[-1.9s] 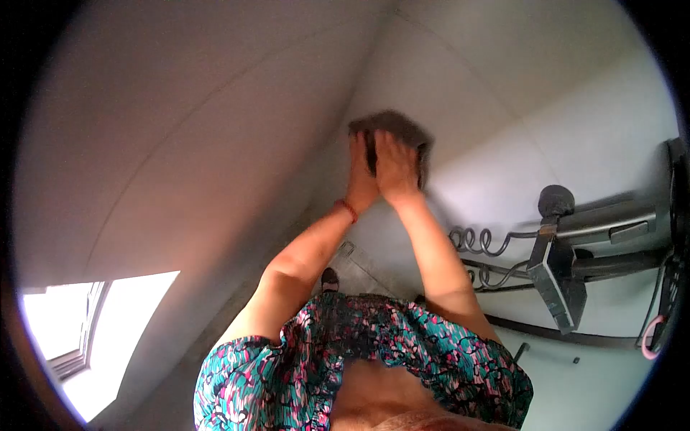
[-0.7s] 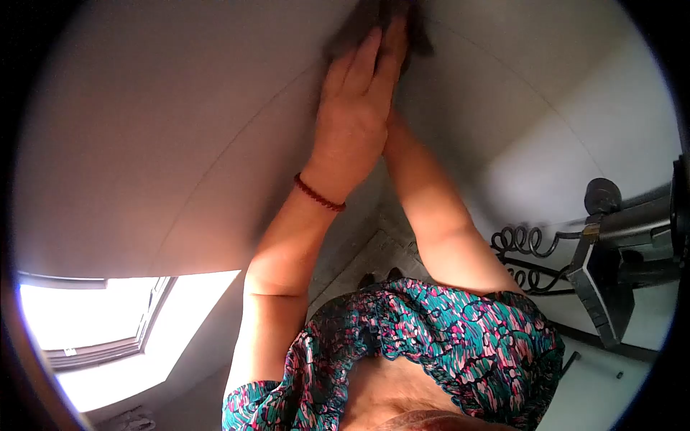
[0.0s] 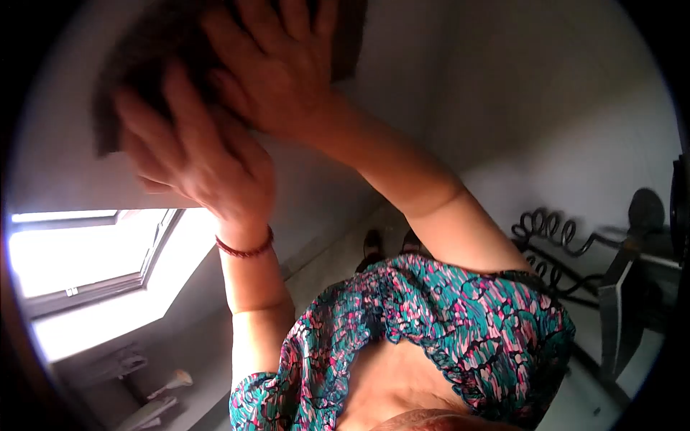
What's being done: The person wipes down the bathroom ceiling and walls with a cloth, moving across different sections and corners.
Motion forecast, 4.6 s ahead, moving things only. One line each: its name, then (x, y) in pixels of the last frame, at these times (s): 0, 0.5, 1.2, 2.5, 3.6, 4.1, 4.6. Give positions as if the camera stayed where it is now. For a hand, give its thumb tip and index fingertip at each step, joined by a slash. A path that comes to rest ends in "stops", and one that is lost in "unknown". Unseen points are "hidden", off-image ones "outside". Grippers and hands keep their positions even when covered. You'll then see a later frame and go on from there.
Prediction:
gray cleaning cloth: (199, 48) (329, 165) (360, 60) (492, 224) hidden (459, 197) (465, 190)
left hand: (223, 101)/(178, 59) (312, 200)/(312, 178) (345, 95)/(360, 67) (466, 229)/(474, 232) unknown
right hand: (203, 78)/(205, 27) (311, 188)/(314, 168) (325, 71)/(344, 49) (473, 220)/(479, 209) unknown

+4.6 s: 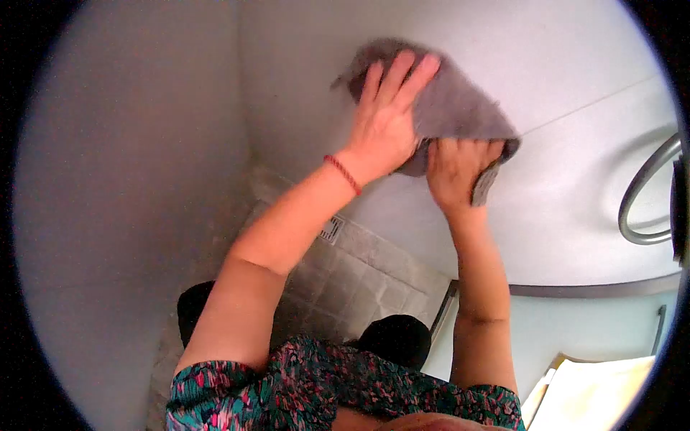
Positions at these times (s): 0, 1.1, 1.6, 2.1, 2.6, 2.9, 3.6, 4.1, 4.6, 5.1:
gray cleaning cloth: (433, 110) (426, 129) (445, 122) (455, 98) (479, 121) (488, 97) (519, 107) (533, 104) (457, 124) (415, 161)
left hand: (409, 114)/(420, 89) (398, 137)/(399, 124) (425, 131)/(424, 116) (437, 131)/(439, 97) (455, 141)/(467, 105) (452, 153)/(467, 108) (464, 155)/(491, 115) (470, 158)/(500, 122) (428, 171)/(424, 135) (407, 197)/(396, 171)
right hand: (432, 145)/(434, 130) (423, 153)/(425, 122) (446, 140)/(449, 111) (452, 104)/(453, 76) (484, 134)/(493, 104) (489, 101)/(499, 69) (520, 114)/(538, 85) (525, 103)/(555, 77) (463, 143)/(465, 119) (415, 180)/(404, 158)

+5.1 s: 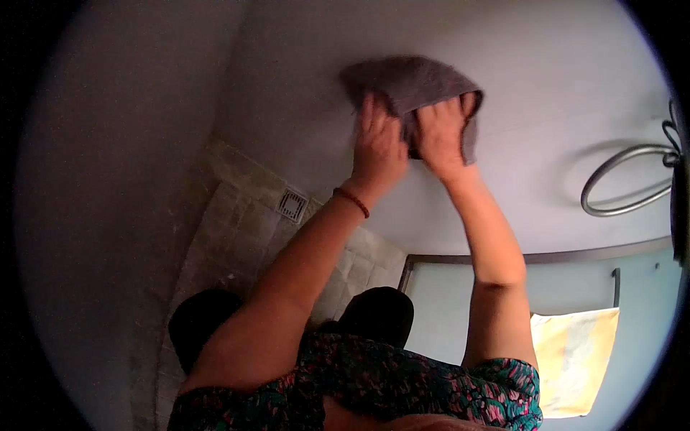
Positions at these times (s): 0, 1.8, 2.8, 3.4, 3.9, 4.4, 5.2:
gray cleaning cloth: (415, 92) (348, 123) (417, 155) (518, 128) (442, 138) (582, 194) (521, 213)
left hand: (397, 131)/(392, 102) (349, 131)/(344, 124) (428, 157)/(416, 136) (493, 64)/(488, 42) (437, 138)/(445, 122) (577, 185)/(595, 175) unknown
right hand: (414, 109)/(409, 84) (340, 127)/(333, 118) (421, 171)/(428, 165) (500, 84)/(514, 86) (444, 153)/(451, 151) (580, 187)/(583, 193) unknown

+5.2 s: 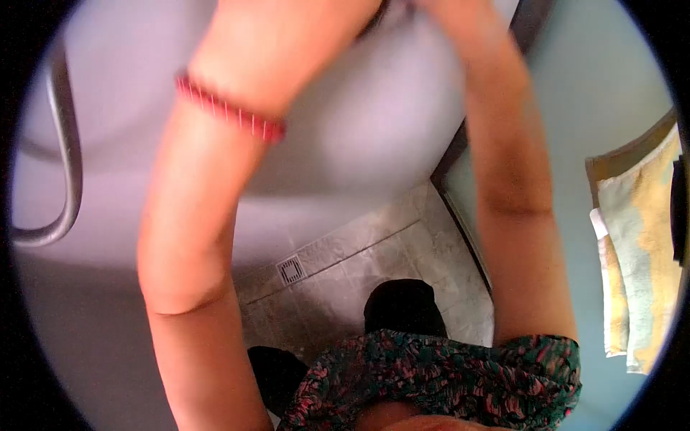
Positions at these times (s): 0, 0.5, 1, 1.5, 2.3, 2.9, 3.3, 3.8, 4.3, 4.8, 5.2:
gray cleaning cloth: (360, 82) (390, 118) (394, 73) (448, 137) (438, 115) (428, 133) (430, 125) (423, 135) (361, 138) (365, 132) (375, 142)

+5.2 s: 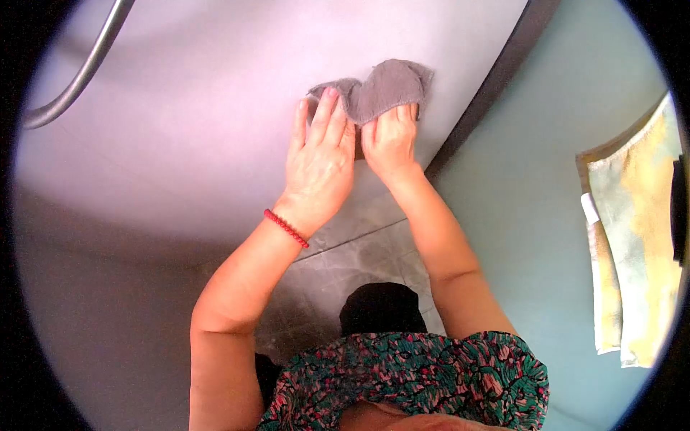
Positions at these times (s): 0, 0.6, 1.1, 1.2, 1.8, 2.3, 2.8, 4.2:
gray cleaning cloth: (372, 97) (313, 107) (269, 114) (264, 101) (269, 114) (73, 102) (103, 79) (474, 111)
left hand: (345, 143)/(346, 113) (294, 154)/(285, 122) (256, 177)/(241, 139) (250, 169)/(232, 133) (255, 180)/(239, 148) (81, 118)/(36, 136) (125, 137)/(82, 118) (413, 98)/(431, 64)
right hand: (366, 107)/(375, 79) (310, 114)/(314, 85) (273, 123)/(263, 98) (267, 112)/(257, 83) (275, 119)/(273, 101) (72, 71)/(86, 36) (124, 86)/(101, 61) (450, 58)/(468, 45)

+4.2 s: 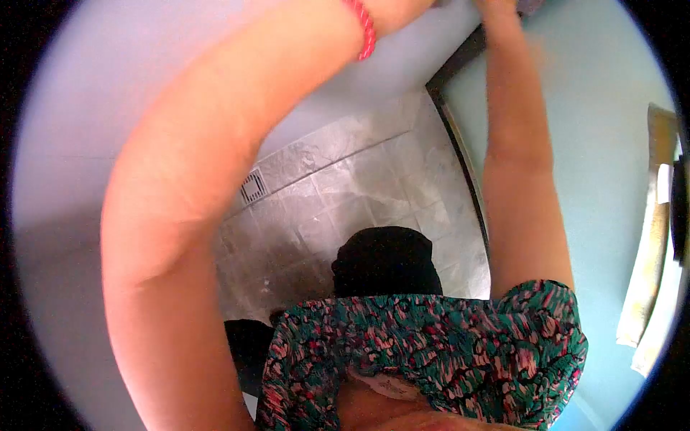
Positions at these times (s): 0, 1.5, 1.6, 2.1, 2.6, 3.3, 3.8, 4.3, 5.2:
gray cleaning cloth: (528, 5) (312, 99) (317, 115) (217, 147) (185, 146) (223, 136) (196, 152) (155, 157) (203, 111)
left hand: outside (294, 151)/(281, 126) (311, 152)/(293, 132) (218, 160)/(206, 164) (184, 137)/(187, 132) (225, 136)/(231, 118) (197, 154)/(201, 142) (163, 147)/(164, 150) (225, 95)/(224, 89)
right hand: outside (302, 109)/(294, 86) (314, 123)/(305, 105) (224, 152)/(204, 148) (206, 149)/(182, 144) (233, 146)/(210, 146) (200, 159)/(182, 164) (156, 160)/(140, 171) (197, 133)/(175, 137)

